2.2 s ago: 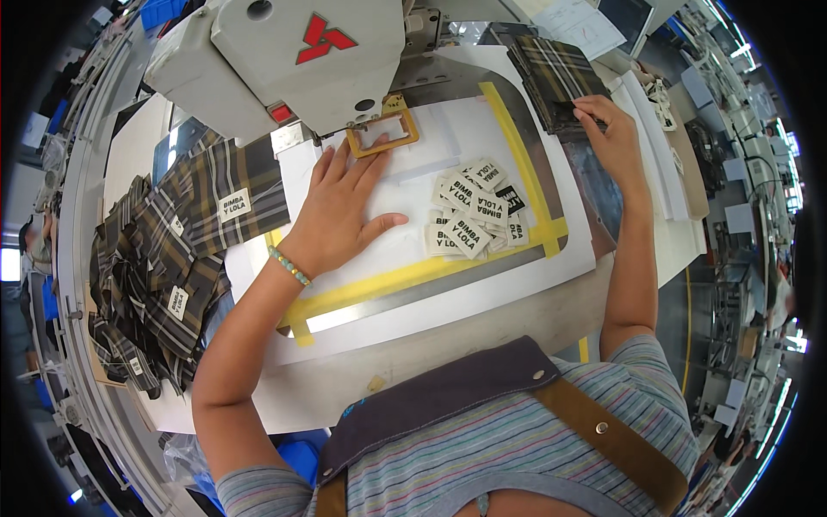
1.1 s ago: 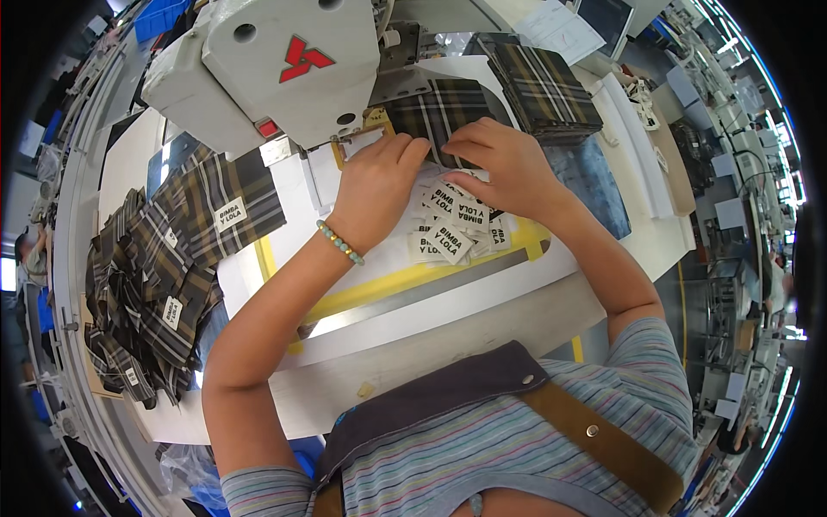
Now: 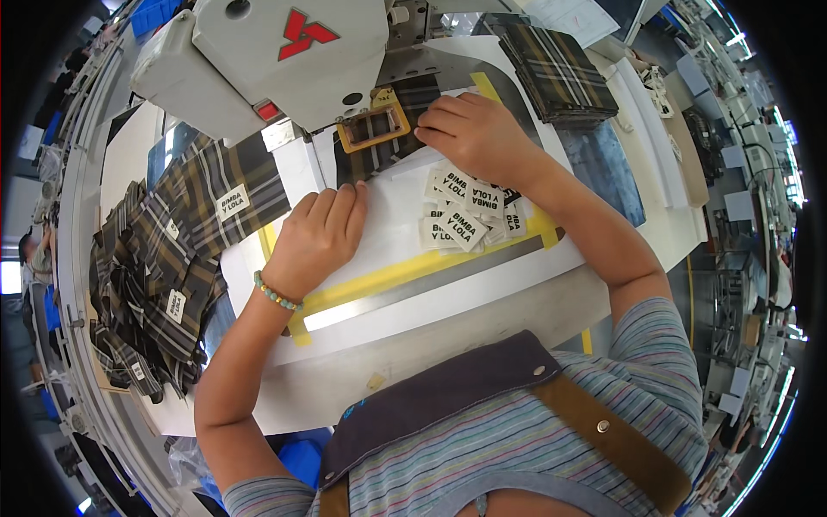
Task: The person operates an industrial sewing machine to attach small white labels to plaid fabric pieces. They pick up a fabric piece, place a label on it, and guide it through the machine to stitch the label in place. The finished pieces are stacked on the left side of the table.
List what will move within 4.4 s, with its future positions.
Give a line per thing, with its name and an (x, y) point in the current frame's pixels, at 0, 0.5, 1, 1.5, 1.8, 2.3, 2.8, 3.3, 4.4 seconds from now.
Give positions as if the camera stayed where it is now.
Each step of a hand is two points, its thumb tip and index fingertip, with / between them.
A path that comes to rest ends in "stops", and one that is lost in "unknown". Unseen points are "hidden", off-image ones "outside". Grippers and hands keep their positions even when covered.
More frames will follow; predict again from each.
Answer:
left hand: (341, 209)/(357, 182) (334, 194)/(346, 167) (324, 206)/(331, 172) (312, 221)/(326, 181) (317, 218)/(336, 179) (313, 218)/(332, 179) (311, 214)/(330, 177) (319, 219)/(332, 186) (371, 249)/(380, 200)
right hand: (442, 147)/(428, 136) (454, 146)/(426, 131) (449, 140)/(423, 113) (470, 160)/(440, 142) (461, 163)/(435, 140) (459, 165)/(434, 139) (467, 164)/(443, 148) (470, 161)/(445, 148) (476, 177)/(478, 155)

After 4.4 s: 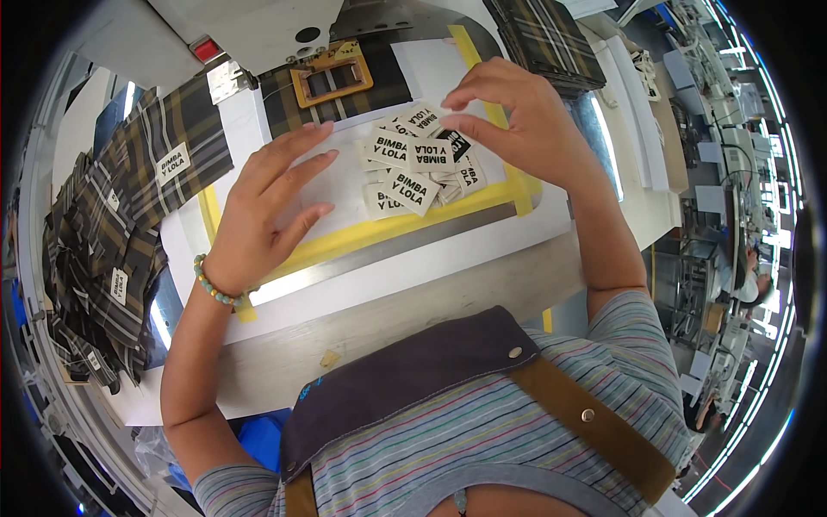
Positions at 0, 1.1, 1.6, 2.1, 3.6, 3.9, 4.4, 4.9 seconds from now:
white BIMBA Y LOLA label: (433, 154) (388, 143) (367, 88) (335, 79) stops
left hand: (323, 210)/(336, 154) (349, 147)/(343, 130) (311, 135)/(310, 113) (320, 144)/(324, 95) (293, 125)/(296, 99) (299, 130)/(298, 98) (294, 138)/(293, 99) (288, 142)/(289, 101)
right hand: (448, 132)/(451, 110) (363, 143)/(361, 125) (383, 81)/(380, 79) (342, 67)/(342, 62) (356, 96)/(330, 91) (359, 96)/(327, 95) (363, 91)/(329, 93) (357, 93)/(321, 99)

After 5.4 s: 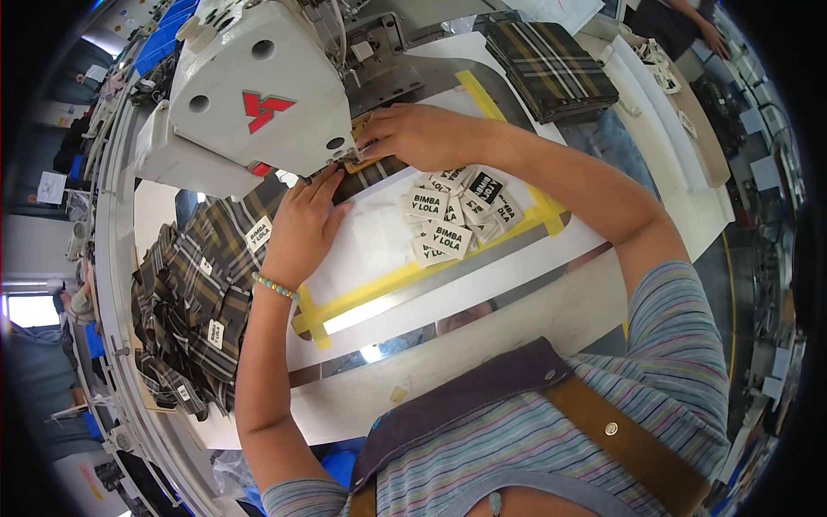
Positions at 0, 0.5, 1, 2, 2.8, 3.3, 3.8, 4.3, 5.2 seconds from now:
plaid fabric piece: (366, 160) (367, 164) (367, 164) (367, 164) (367, 164) (376, 167) (374, 163) (370, 179) (276, 217)
white BIMBA Y LOLA label: (368, 149) (372, 146) (362, 160) (355, 165) (338, 179) (338, 179) (338, 179) (347, 179) (273, 236)
left hand: (345, 208)/(336, 173) (312, 226)/(316, 200) (359, 208)/(362, 175) (364, 201)/(368, 168) (316, 199)/(308, 180) (347, 199)/(329, 179) (349, 182)/(335, 186) (351, 207)/(334, 213) (252, 262)/(241, 264)
right hand: (392, 151)/(365, 159) (447, 86)/(429, 82) (458, 81)/(445, 76) (460, 88)/(448, 85) (431, 132)/(411, 118) (436, 165)/(430, 143) (424, 173)/(430, 149) (450, 158)/(451, 151) (451, 166)/(442, 153)

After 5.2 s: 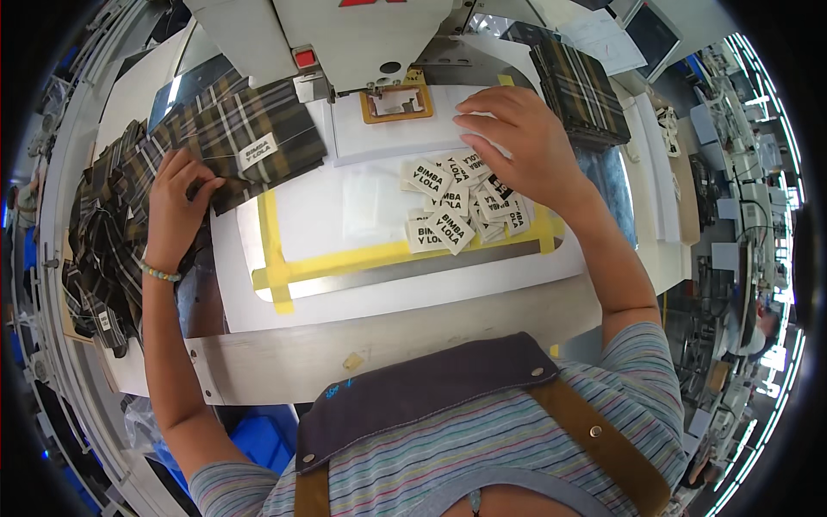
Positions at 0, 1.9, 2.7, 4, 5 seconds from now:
translucent white backing sheet: hidden (411, 148) (411, 117) (403, 111) (399, 110)
left hand: (217, 181)/(205, 180) (378, 162)/(374, 148) (397, 198)/(398, 140) (404, 190)/(397, 124) (450, 234)/(454, 165)
right hand: (468, 141)/(464, 126) (439, 141)/(435, 137) (448, 109)/(440, 95) (445, 155)/(436, 121) (586, 117)/(585, 112)

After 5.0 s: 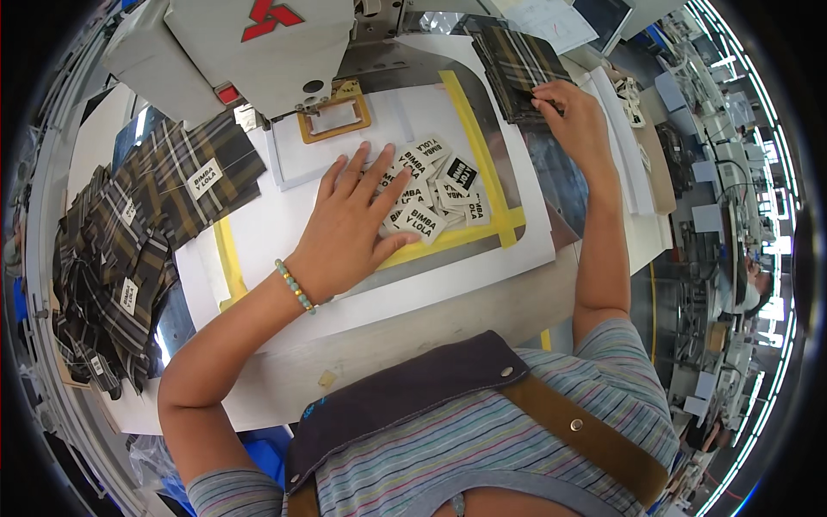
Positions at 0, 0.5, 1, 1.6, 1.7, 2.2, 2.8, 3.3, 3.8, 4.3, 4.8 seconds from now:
plaid fabric piece: (527, 72) (499, 54) (429, 96) (337, 121) (338, 125) stops
white BIMBA Y LOLA label: (388, 191) (388, 191) (388, 191) (388, 191) (388, 191) (388, 191) (388, 191) (388, 191) (389, 185) (374, 180) (343, 122)
left hand: (409, 240)/(403, 169) (400, 186)/(418, 135) (390, 145)/(396, 138) (283, 180)/(294, 159) (276, 187)/(287, 162) (275, 213)/(284, 184) (280, 215)/(294, 180) (266, 212)/(282, 179) (268, 198)/(262, 161) (354, 190)/(351, 187) (319, 176)/(321, 152)
right hand: (538, 100)/(537, 94) (479, 98)/(477, 89) (474, 145)/(471, 138) (403, 139)/(395, 131) (415, 138)/(404, 125) (431, 159)/(413, 129) (424, 170)/(406, 142) (428, 157)/(417, 133) (393, 189)/(402, 174) (391, 176)/(388, 163) (354, 113)/(355, 102)

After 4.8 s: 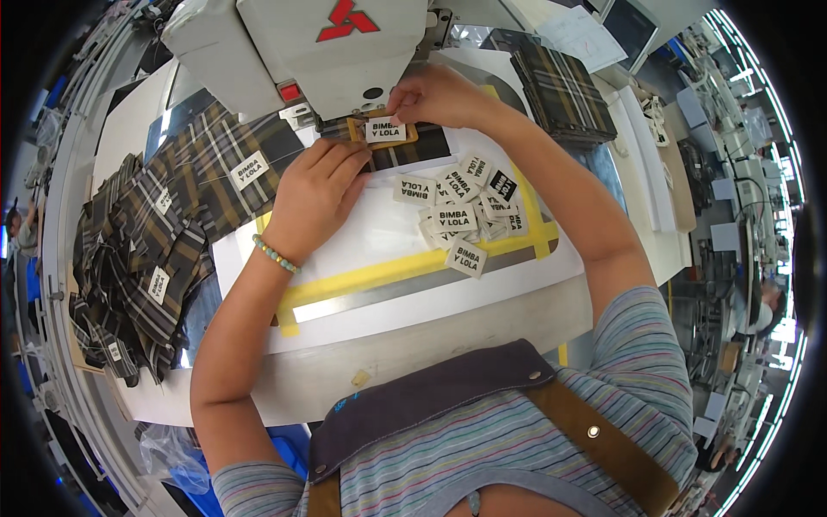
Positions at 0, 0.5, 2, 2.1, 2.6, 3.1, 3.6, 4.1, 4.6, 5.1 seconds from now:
plaid fabric piece: (386, 137) (386, 137) (365, 139) (368, 140) (372, 140) (366, 122) (366, 138) stops
white BIMBA Y LOLA label: (385, 129) (382, 129) (374, 132) (376, 132) (376, 134) (372, 112) (377, 116) (360, 133) stops
left hand: (362, 180)/(366, 157) (371, 185)/(373, 141) (347, 177)/(343, 143) (347, 178)/(343, 142) (348, 181)/(343, 142) (337, 170)/(335, 132) (331, 179)/(347, 153) (351, 170)/(362, 140) stops
right hand: (395, 121)/(396, 110) (397, 117)/(393, 112) (399, 139)/(373, 138) (399, 139)/(372, 138) (393, 141)/(372, 141) (386, 128)/(368, 127) (474, 89)/(464, 79) (479, 93)/(466, 83) (476, 99)/(464, 90) (473, 104)/(460, 95)

